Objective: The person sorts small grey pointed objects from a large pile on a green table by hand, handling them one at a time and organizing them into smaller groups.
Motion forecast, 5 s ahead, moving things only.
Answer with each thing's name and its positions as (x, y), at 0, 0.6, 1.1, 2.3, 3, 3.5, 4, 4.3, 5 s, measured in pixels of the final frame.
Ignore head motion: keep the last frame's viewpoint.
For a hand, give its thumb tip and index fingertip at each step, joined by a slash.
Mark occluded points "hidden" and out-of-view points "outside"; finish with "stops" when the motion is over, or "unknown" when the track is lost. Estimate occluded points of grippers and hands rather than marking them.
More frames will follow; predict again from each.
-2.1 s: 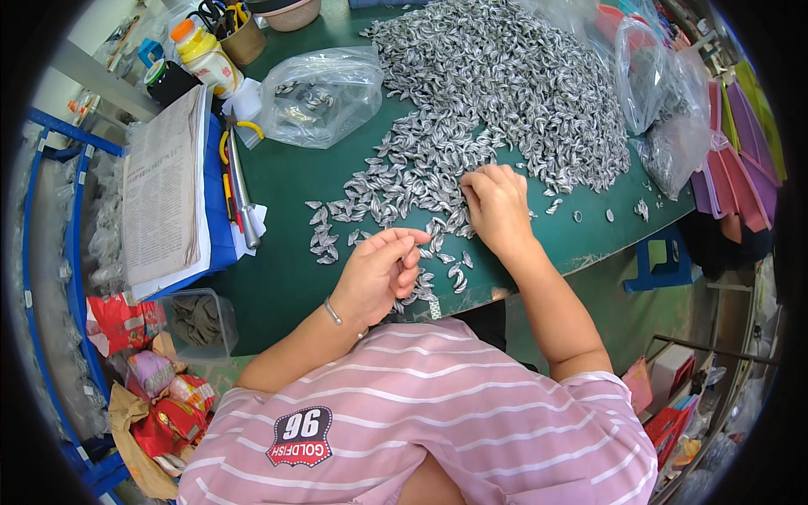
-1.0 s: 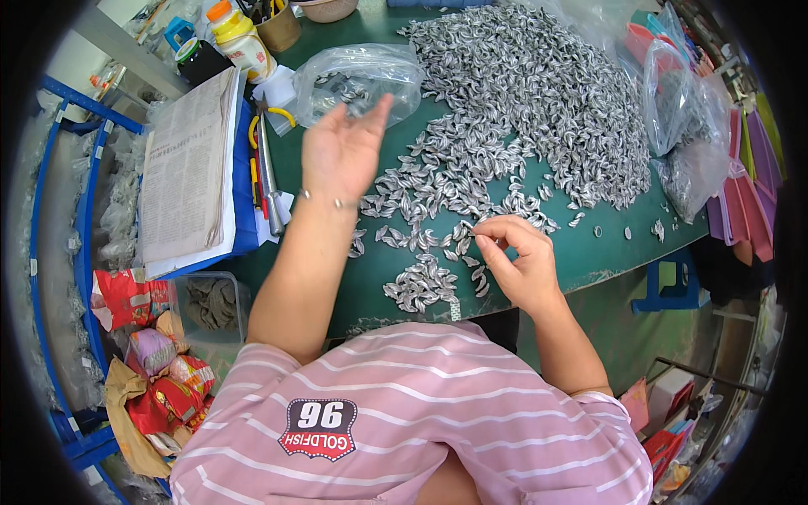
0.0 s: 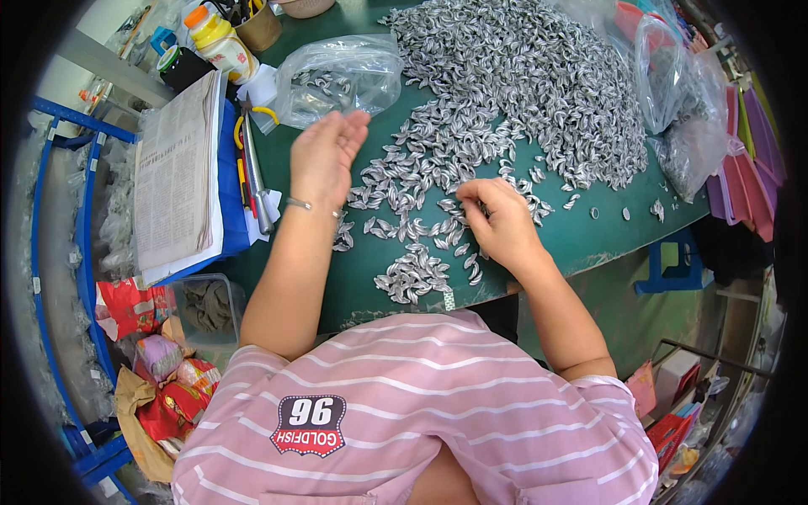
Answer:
left hand: (340, 110)/(350, 106) (426, 238)/(429, 223) (441, 257)/(445, 242) (442, 237)/(448, 231) (389, 127)/(391, 129) (476, 192)/(482, 187) (446, 202)/(442, 196) (411, 153)/(416, 144) (482, 210)/(487, 198)
right hand: (467, 201)/(462, 192) (503, 222)/(504, 206) (493, 254)/(491, 247) (483, 222)/(477, 214) (519, 210)/(518, 201) (507, 230)/(503, 218) (513, 207)/(512, 198) (500, 227)/(499, 216) (511, 203)/(509, 192)

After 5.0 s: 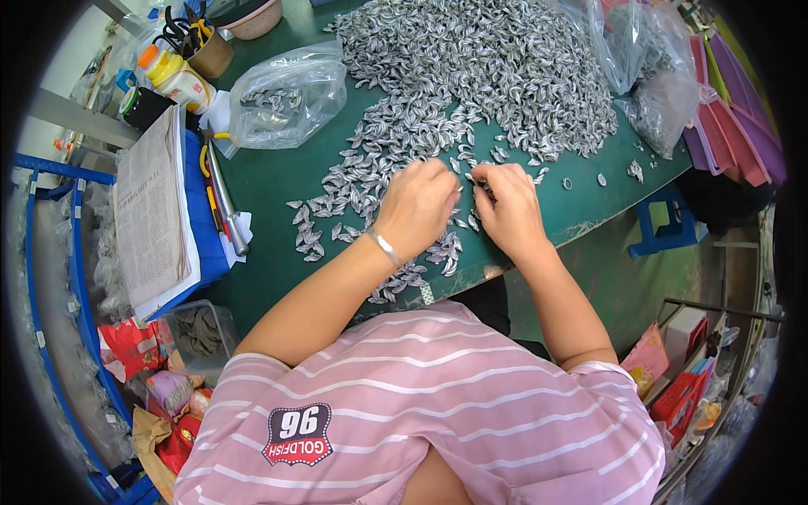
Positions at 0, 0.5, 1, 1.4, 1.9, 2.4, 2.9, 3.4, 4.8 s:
left hand: (450, 200)/(453, 187) (408, 153)/(404, 140) (408, 181)/(415, 164) (407, 200)/(408, 196) (418, 200)/(421, 183) (307, 125)/(322, 119) (349, 197)/(345, 186) (344, 249)/(341, 246) (300, 229)/(298, 220)
right hand: (478, 188)/(474, 178) (497, 197)/(490, 186) (454, 208)/(444, 195) (473, 152)/(466, 143) (441, 181)/(433, 177) (437, 187)/(432, 177) (402, 220)/(388, 191) (397, 242)/(384, 212) (398, 244)/(382, 233)

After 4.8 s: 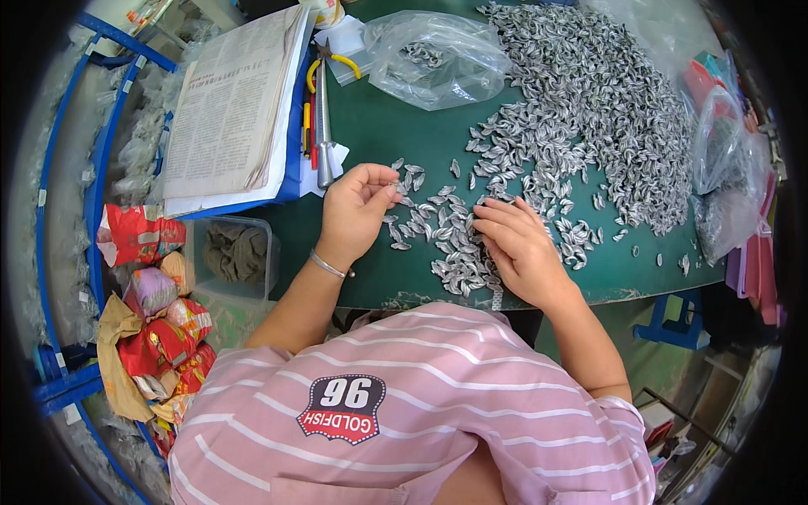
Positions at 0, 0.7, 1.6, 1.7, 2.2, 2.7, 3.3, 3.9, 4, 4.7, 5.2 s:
small grey leaf-shaped piece: (399, 188) (405, 266) hidden hidden hidden hidden hidden hidden hidden hidden hidden
left hand: (392, 187)/(393, 176) (398, 257)/(403, 251) (441, 244)/(445, 241) (440, 246)/(444, 240) (456, 261)/(461, 244) (449, 247)/(456, 239) (455, 256)/(459, 249) (465, 252)/(445, 181) (468, 252)/(443, 178) stops
right hand: (487, 241)/(477, 225) (490, 272)/(482, 254) (502, 292)/(500, 282) (497, 296)/(493, 285) (502, 275)/(503, 248) (505, 264)/(515, 232) (509, 245)/(526, 208) (473, 244)/(469, 193) (478, 201)/(483, 151) (499, 220)/(494, 181) (489, 160)/(488, 149)

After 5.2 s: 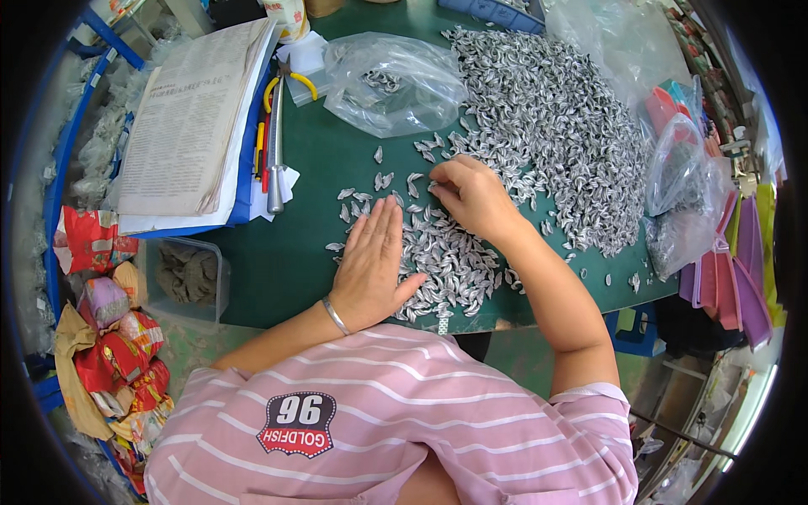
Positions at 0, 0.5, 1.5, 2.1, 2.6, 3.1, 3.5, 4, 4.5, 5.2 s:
right hand: (438, 187)/(439, 175) (439, 198)/(433, 188) (476, 195)/(465, 183) (461, 125)/(452, 117) (476, 156)/(471, 149) (464, 153)/(464, 139) (466, 163)/(462, 153) (451, 134)/(444, 123) (459, 163)/(455, 157) (463, 216)/(462, 191)

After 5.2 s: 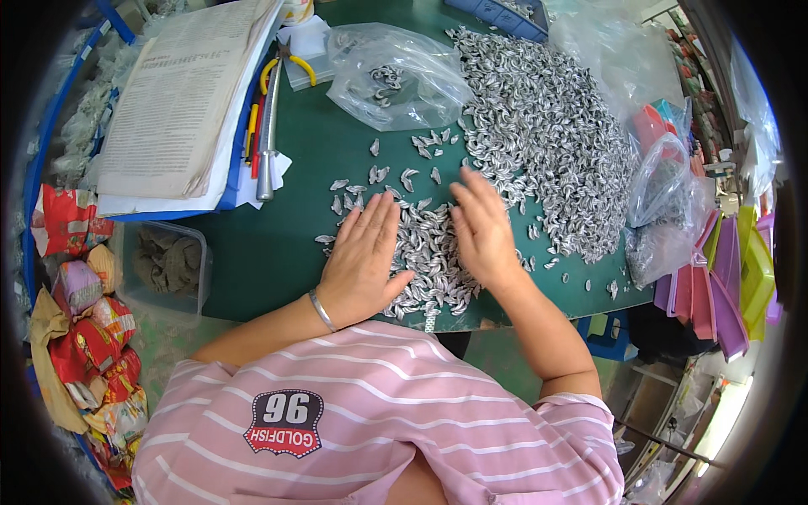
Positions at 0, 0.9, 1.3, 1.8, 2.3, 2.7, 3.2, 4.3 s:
left hand: (406, 273)/(395, 202) (397, 271)/(394, 210) (456, 208)/(470, 200) (458, 194)/(463, 192) (422, 158)/(424, 145) (428, 219)/(434, 212) (432, 216)/(443, 214) (473, 231)/(476, 226)
right hand: (453, 215)/(454, 190) (495, 209)/(493, 202) (488, 213)/(485, 204) (504, 247)/(504, 241) (516, 246)/(516, 240) (510, 248)/(511, 241) (472, 268)/(468, 252) (510, 235)/(511, 227)

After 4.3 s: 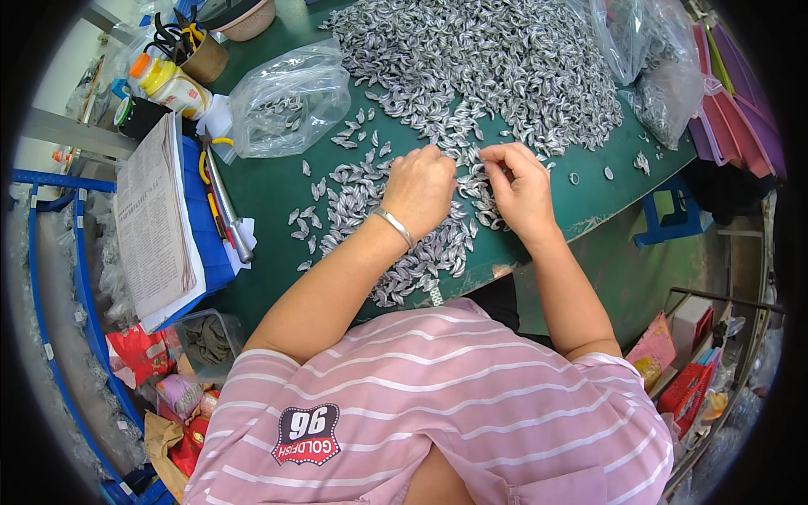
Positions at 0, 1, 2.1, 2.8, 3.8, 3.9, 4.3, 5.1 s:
left hand: (448, 182)/(447, 176) (367, 171)/(388, 162) (378, 219)/(378, 209) (406, 285)/(396, 214) (417, 187)/(415, 177) (420, 188)/(419, 172) (307, 138)/(320, 134) (433, 181)/(437, 178)
right hand: (483, 166)/(479, 158) (445, 182)/(444, 165) (452, 225)/(446, 214) (417, 261)/(409, 232) (428, 185)/(428, 180) (427, 178)/(428, 171) (445, 202)/(445, 197) (463, 183)/(461, 174)

